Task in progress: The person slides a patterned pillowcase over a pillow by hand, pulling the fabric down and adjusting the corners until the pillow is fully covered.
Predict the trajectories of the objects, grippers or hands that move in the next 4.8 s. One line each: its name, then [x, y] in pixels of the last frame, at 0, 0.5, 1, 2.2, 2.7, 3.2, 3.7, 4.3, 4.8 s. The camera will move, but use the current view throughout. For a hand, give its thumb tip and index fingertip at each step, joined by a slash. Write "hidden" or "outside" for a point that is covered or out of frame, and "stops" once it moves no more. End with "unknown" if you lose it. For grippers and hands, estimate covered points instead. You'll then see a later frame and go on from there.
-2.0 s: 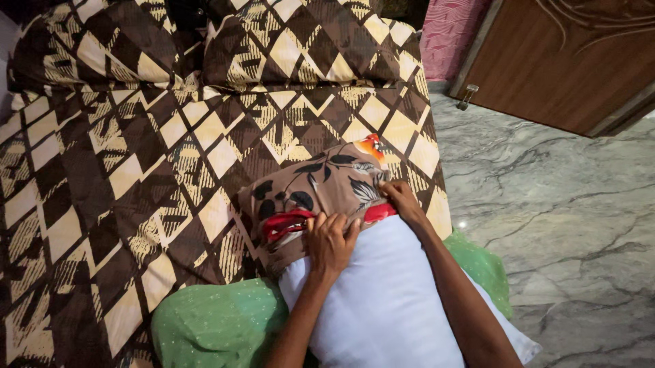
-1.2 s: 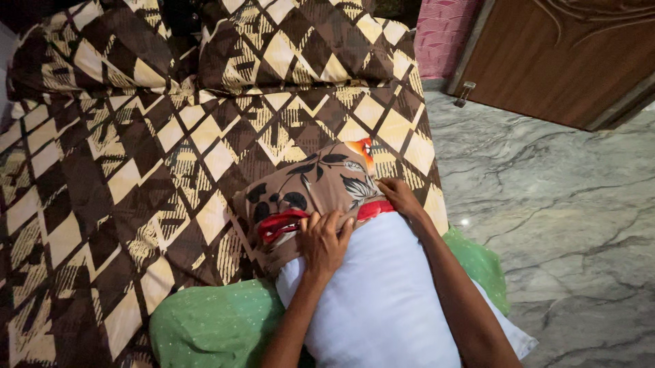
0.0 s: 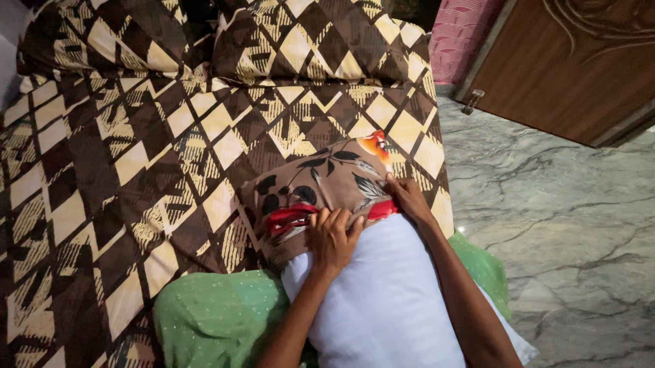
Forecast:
brown floral pillowcase: [319, 192] [316, 192] [320, 191] [342, 186] [347, 184] stops
left hand: [363, 218]/[349, 223] [349, 235]/[333, 200] [286, 235]/[281, 220] [311, 214]/[309, 212] [305, 226]/[299, 209] [313, 230]/[312, 216] [326, 220]/[330, 205] [311, 233]/[301, 218] [345, 219]/[345, 193]
right hand: [388, 180]/[388, 196] [346, 227]/[340, 197] [325, 227]/[321, 200] [315, 236]/[314, 221] [313, 229]/[315, 217] [321, 229]/[319, 216] [335, 228]/[333, 222] [355, 210]/[354, 203] [349, 217]/[347, 209]

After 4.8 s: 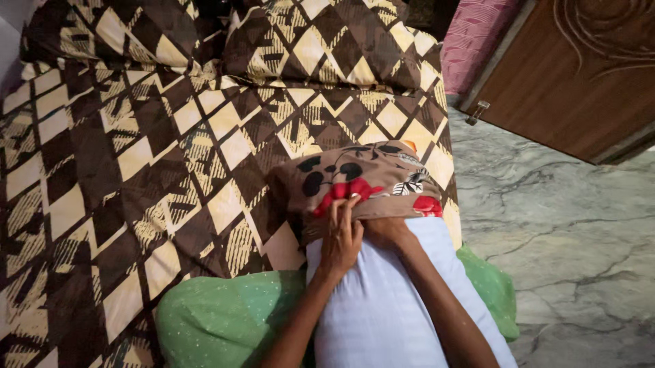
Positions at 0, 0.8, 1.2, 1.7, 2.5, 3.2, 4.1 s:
brown floral pillowcase: [358, 186] [356, 184] [361, 185] [357, 185] [360, 186] [343, 184] [325, 185]
white pillow: [384, 281] [381, 279] [386, 281] [384, 282] [386, 280] [361, 275] [347, 277]
left hand: [356, 222]/[358, 196] [414, 197]/[420, 179] [435, 226]/[429, 219] [398, 210]/[405, 192] [359, 223]/[363, 195] [290, 224]/[283, 200] [296, 218]/[284, 205]
right hand: [357, 219]/[355, 210] [390, 201]/[391, 191] [388, 198]/[390, 187] [388, 194]/[392, 183] [390, 195]/[393, 180] [359, 222]/[359, 209] [282, 241]/[284, 221]

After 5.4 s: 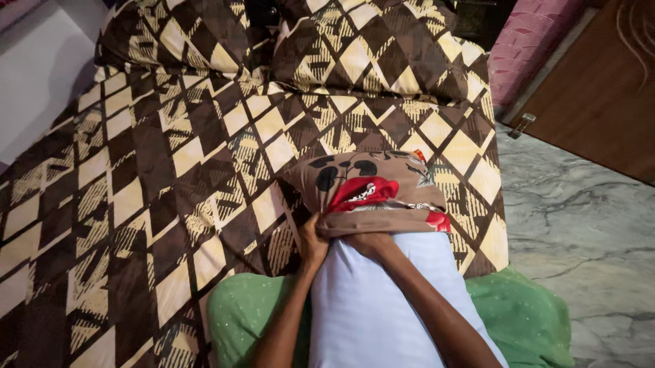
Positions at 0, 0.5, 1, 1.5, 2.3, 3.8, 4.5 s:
left hand: [326, 226]/[319, 211] [331, 232]/[335, 201] [340, 217]/[339, 200] [406, 214]/[408, 186] [412, 221]/[412, 213] [397, 230]/[398, 211] [367, 216]/[368, 200]
right hand: [337, 231]/[330, 222] [398, 212]/[400, 209] [351, 222]/[345, 208] [363, 220]/[356, 207] [418, 217]/[419, 212] [396, 227]/[394, 224] [405, 212]/[402, 210]

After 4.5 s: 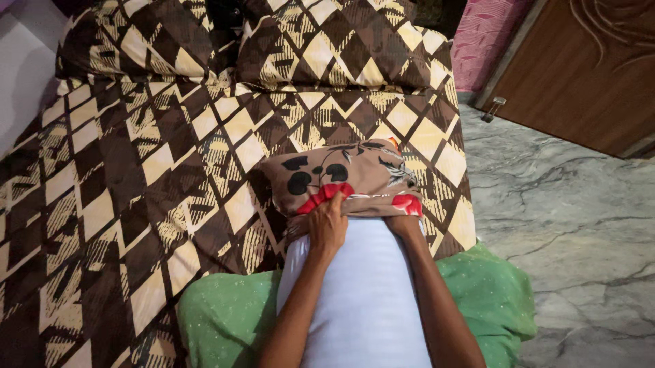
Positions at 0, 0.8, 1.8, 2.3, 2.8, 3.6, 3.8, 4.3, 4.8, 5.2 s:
brown floral pillowcase: [341, 186] [339, 187] [349, 182] [348, 185] [344, 186] [348, 184] [345, 185] [339, 194] [340, 198] [341, 199]
left hand: [342, 214]/[341, 198] [290, 223]/[283, 214] [316, 231]/[309, 212] [313, 233]/[305, 222] [300, 235]/[298, 218] [310, 235]/[307, 212] [363, 214]/[356, 180] [407, 210]/[407, 205] [422, 234]/[417, 235] [436, 254]/[427, 251]
right hand: [381, 208]/[379, 206] [335, 226]/[337, 213] [356, 220]/[346, 210] [325, 231]/[318, 218] [306, 236]/[300, 229] [393, 205]/[399, 194] [377, 201]/[381, 195] [371, 214]/[376, 199] [362, 227]/[366, 216] [371, 242]/[373, 233]

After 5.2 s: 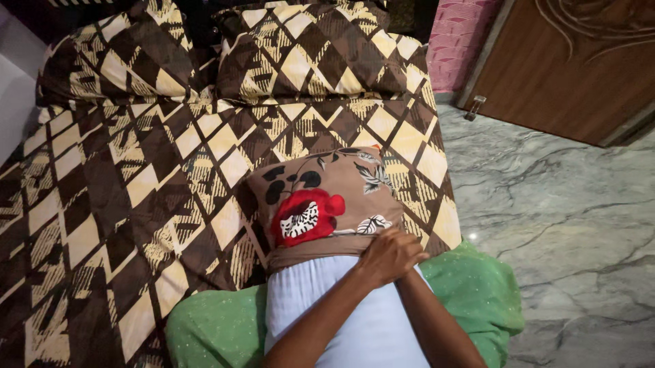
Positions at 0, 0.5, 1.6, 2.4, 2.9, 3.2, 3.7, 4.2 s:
left hand: [422, 255]/[413, 253] [363, 213]/[354, 197] [375, 206]/[369, 206] [376, 209]/[369, 208] [381, 216]/[377, 214] [321, 198]/[321, 183] [324, 205]/[322, 209] [291, 228]/[288, 229]
right hand: [362, 247]/[364, 237] [415, 222]/[409, 222] [385, 198]/[382, 201] [388, 204]/[388, 197] [383, 200]/[384, 208] [374, 213]/[373, 200] [376, 210]/[379, 216] [375, 214]/[375, 205]

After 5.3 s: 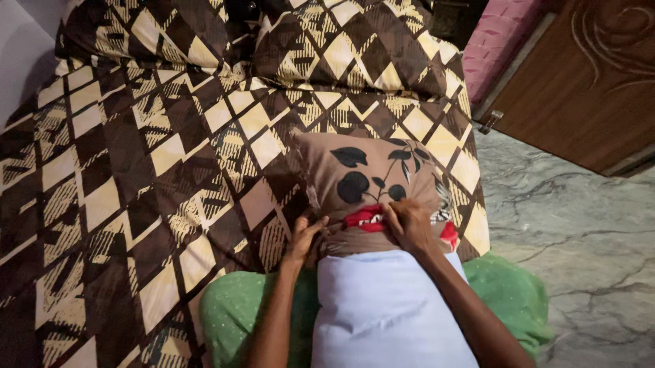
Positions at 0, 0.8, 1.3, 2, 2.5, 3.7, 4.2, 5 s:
white pillow: [387, 292] [384, 287] [386, 280] stops
left hand: [325, 220]/[325, 208] [328, 216]/[327, 220] [359, 201]/[349, 188] [363, 209]/[357, 213] [361, 208]/[354, 212] [330, 200]/[325, 197] [333, 198]/[329, 196] [352, 203]/[351, 208]
right hand: [385, 206]/[391, 216] [415, 198]/[419, 204] [426, 196]/[436, 190] [421, 189]/[416, 193] [405, 200]/[406, 202] [389, 201]/[395, 179] [387, 192]/[393, 195] [413, 193]/[419, 203]

